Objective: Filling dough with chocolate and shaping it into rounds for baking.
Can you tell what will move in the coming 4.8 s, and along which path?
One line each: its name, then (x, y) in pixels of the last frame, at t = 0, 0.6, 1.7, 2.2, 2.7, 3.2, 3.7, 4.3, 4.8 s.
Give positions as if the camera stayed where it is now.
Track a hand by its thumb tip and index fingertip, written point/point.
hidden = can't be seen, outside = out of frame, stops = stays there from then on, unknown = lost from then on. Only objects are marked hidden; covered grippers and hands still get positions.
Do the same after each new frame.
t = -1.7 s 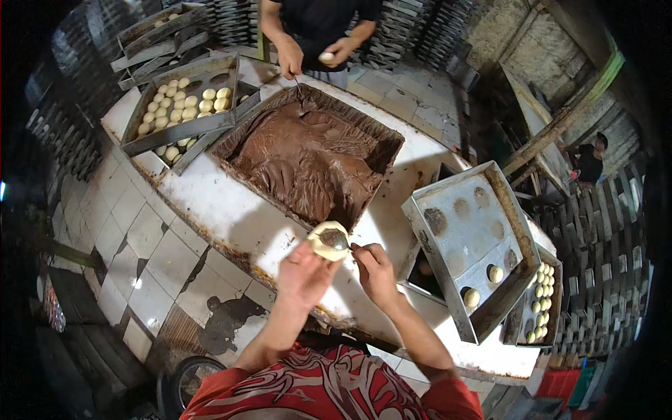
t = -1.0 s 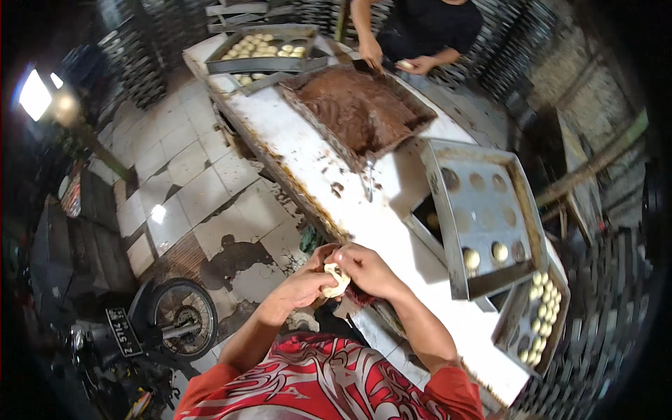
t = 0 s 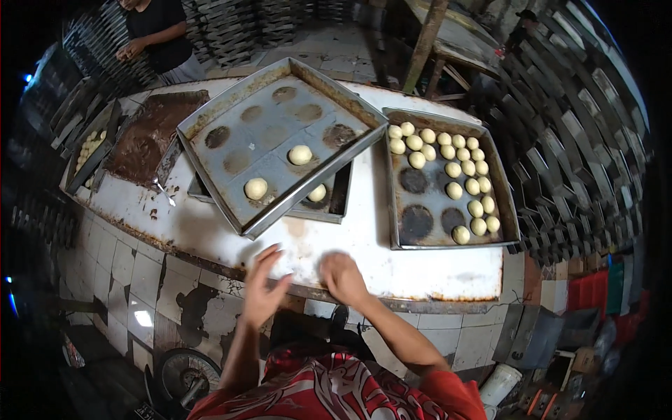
dough ball: (336, 273) (355, 260) (331, 134) stops
dough ball: (417, 160) (417, 160) (368, 220) (187, 321) (151, 248) (164, 194) (125, 242) (193, 304) (296, 289)
left hand: (293, 279)/(288, 256) (227, 283)/(234, 259) (257, 328)/(264, 312) (190, 339)/(189, 322) (159, 249)/(156, 240) (168, 193)/(169, 187) (131, 251)/(134, 247) (199, 297)/(204, 296) (293, 275)/(296, 271)
right hand: (333, 269)/(333, 263) (344, 265)/(348, 252) (364, 237)/(375, 229) (164, 275)/(169, 279) (169, 202)/(169, 198) (168, 189)/(167, 185) (179, 202)/(176, 187) (192, 319)/(192, 307) (303, 309)/(297, 297)

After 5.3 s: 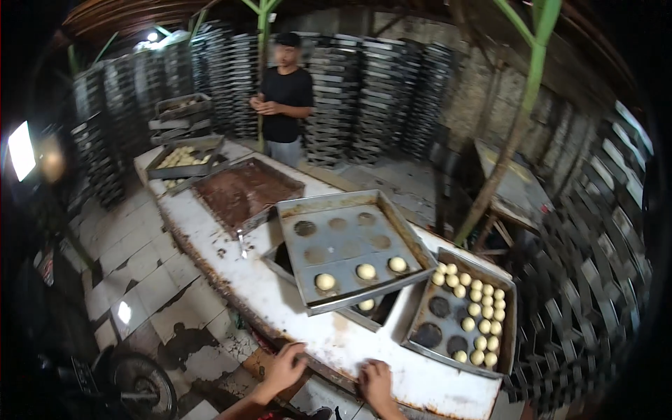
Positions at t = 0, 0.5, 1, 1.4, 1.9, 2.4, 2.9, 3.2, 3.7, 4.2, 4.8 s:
metal spoon: (243, 245) (243, 245) (243, 245) (243, 245) (243, 245) (243, 245) (243, 245) (251, 241) (250, 216) (227, 229) (241, 244)
dough ball: (373, 376) (386, 356) (320, 354) (313, 255) (315, 250) stops
dough ball: (468, 323) (468, 323) (468, 323) (468, 323) (468, 323) (266, 375) (176, 357) (204, 312) (220, 245) (207, 211) (192, 292)
left hand: (304, 362)/(303, 347) (321, 386)/(330, 374) (274, 354)/(294, 347) (268, 348)/(285, 341) (352, 396)/(365, 392) (272, 373)/(280, 369) (175, 358)/(177, 348) (205, 312)/(210, 309) (219, 245)/(226, 244) (201, 215)/(208, 212) (193, 294)/(200, 278)
right hand: (361, 372)/(365, 369) (378, 351)/(380, 351) (314, 351)/(317, 355) (302, 258)/(318, 252) (463, 324)/(465, 326) (277, 403)/(276, 396) (220, 276)/(226, 276) (248, 249)/(253, 245) (250, 222)/(252, 223) (232, 246)/(227, 232) (196, 276)/(198, 283)

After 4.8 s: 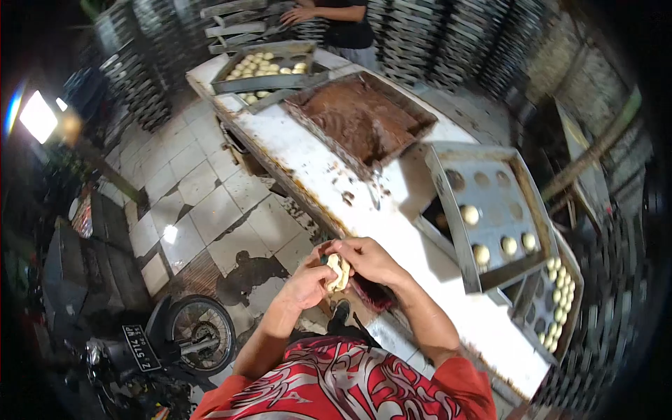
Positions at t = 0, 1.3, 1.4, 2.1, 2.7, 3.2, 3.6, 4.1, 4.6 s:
metal spoon: (374, 193) (374, 193) (374, 193) (374, 193) (374, 193) (374, 193) (382, 179) (375, 145) (366, 158)
dough ball: (336, 272) (496, 329) (491, 330) (494, 215) (497, 210) stops
dough ball: (542, 338) (542, 338) (542, 338) (542, 338) (537, 326) (344, 364) (350, 273) (378, 187) (348, 165)
left hand: (334, 272)/(342, 247) (455, 333)/(459, 321) (460, 338)/(465, 326) (437, 329)/(448, 316) (467, 359)/(473, 351) (331, 344)/(342, 333) (344, 272)/(347, 261) (361, 200)/(370, 190) (335, 167)/(349, 166)
right hand: (339, 247)/(336, 252) (484, 332)/(486, 330) (480, 332)/(482, 330) (478, 220)/(487, 209) (530, 324)/(531, 321) (337, 365)/(338, 356) (376, 190)/(385, 185) (373, 153)/(374, 154) (379, 163)/(379, 162)

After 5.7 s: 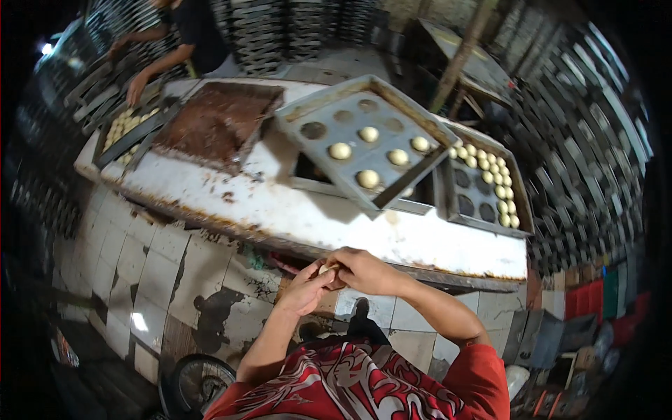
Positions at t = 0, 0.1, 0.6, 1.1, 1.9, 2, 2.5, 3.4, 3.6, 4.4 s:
metal spoon: (246, 173) (246, 173) (246, 173) (246, 173) (246, 173) (246, 173) (246, 173) (239, 175) (230, 144) (254, 178)
dough ball: (328, 271) (366, 254) (424, 257) (451, 258) (383, 121) stops
dough ball: (502, 207) (502, 207) (502, 207) (502, 207) (502, 207) (502, 207) (442, 213) (230, 226) (243, 194) (181, 188)
left hand: (327, 270)/(331, 258) (366, 254)/(367, 246) (422, 259)/(422, 240) (386, 265)/(389, 253) (365, 263)/(367, 258) (378, 270)/(378, 265) (377, 268)/(381, 252) (244, 232)/(235, 220) (251, 212)/(250, 196) (187, 205)/(191, 189)
right hand: (338, 268)/(337, 261) (380, 261)/(380, 252) (423, 260)/(421, 253) (437, 265)/(439, 261) (456, 150)/(457, 147) (487, 186)/(485, 182) (437, 234)/(440, 225) (249, 184)/(247, 178) (240, 155)/(239, 154) (269, 198)/(259, 181)

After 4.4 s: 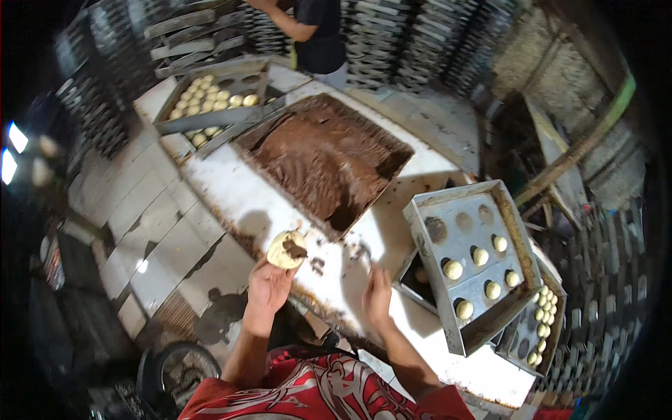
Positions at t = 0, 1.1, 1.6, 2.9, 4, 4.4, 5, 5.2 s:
metal spoon: (366, 257) (351, 244) (351, 244) (351, 244) (351, 244) (351, 244) (350, 242) (345, 211)
dough ball: (287, 250) (432, 394) (472, 376) (439, 227) stops
dough ball: (531, 358) (531, 358) (531, 358) (531, 358) outside outside (306, 307) (342, 279)
left hand: (284, 266)/(292, 244) (425, 388)/(429, 381) (461, 382)/(471, 359) (342, 353)/(342, 329) outside/(391, 418) outside/(320, 410) (316, 310)/(311, 295) (337, 297)/(340, 276)
right hand: (370, 281)/(369, 261) (430, 400)/(438, 396) (467, 373)/(468, 368) (430, 232)/(439, 216) outside (311, 405)/(305, 400) (346, 253)/(349, 250) (352, 225)/(350, 219)

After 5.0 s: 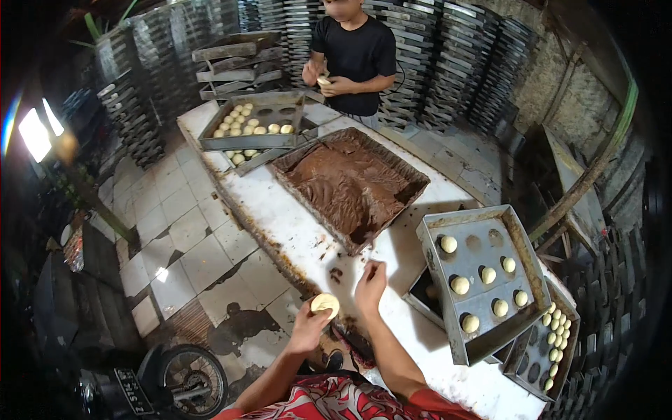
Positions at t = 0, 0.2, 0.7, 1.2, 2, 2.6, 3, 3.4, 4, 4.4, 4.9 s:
metal spoon: (371, 255) (367, 226) (354, 240) (376, 252) (370, 262) stops
dough ball: (324, 307) (360, 283) (328, 249) (304, 249) (402, 396) (470, 388) (473, 404) (490, 407) (478, 247) stops
left hand: (333, 312)/(330, 299) (354, 300)/(359, 283) (319, 251)/(331, 251) (290, 260)/(301, 247) (405, 395)/(408, 382) (468, 401)/(472, 380) (458, 416)/(459, 399) (448, 413)/(459, 399) (422, 376)/(439, 366) (463, 392)/(478, 392) outside
right hand: (366, 265)/(369, 262) (373, 239)/(372, 234) (371, 256)/(368, 249) (380, 275)/(379, 257) (406, 404)/(410, 397) (472, 385)/(469, 381) (468, 401)/(469, 397) (476, 414)/(476, 404) (478, 246)/(482, 237) (558, 330)/(558, 332) (539, 346)/(541, 346)

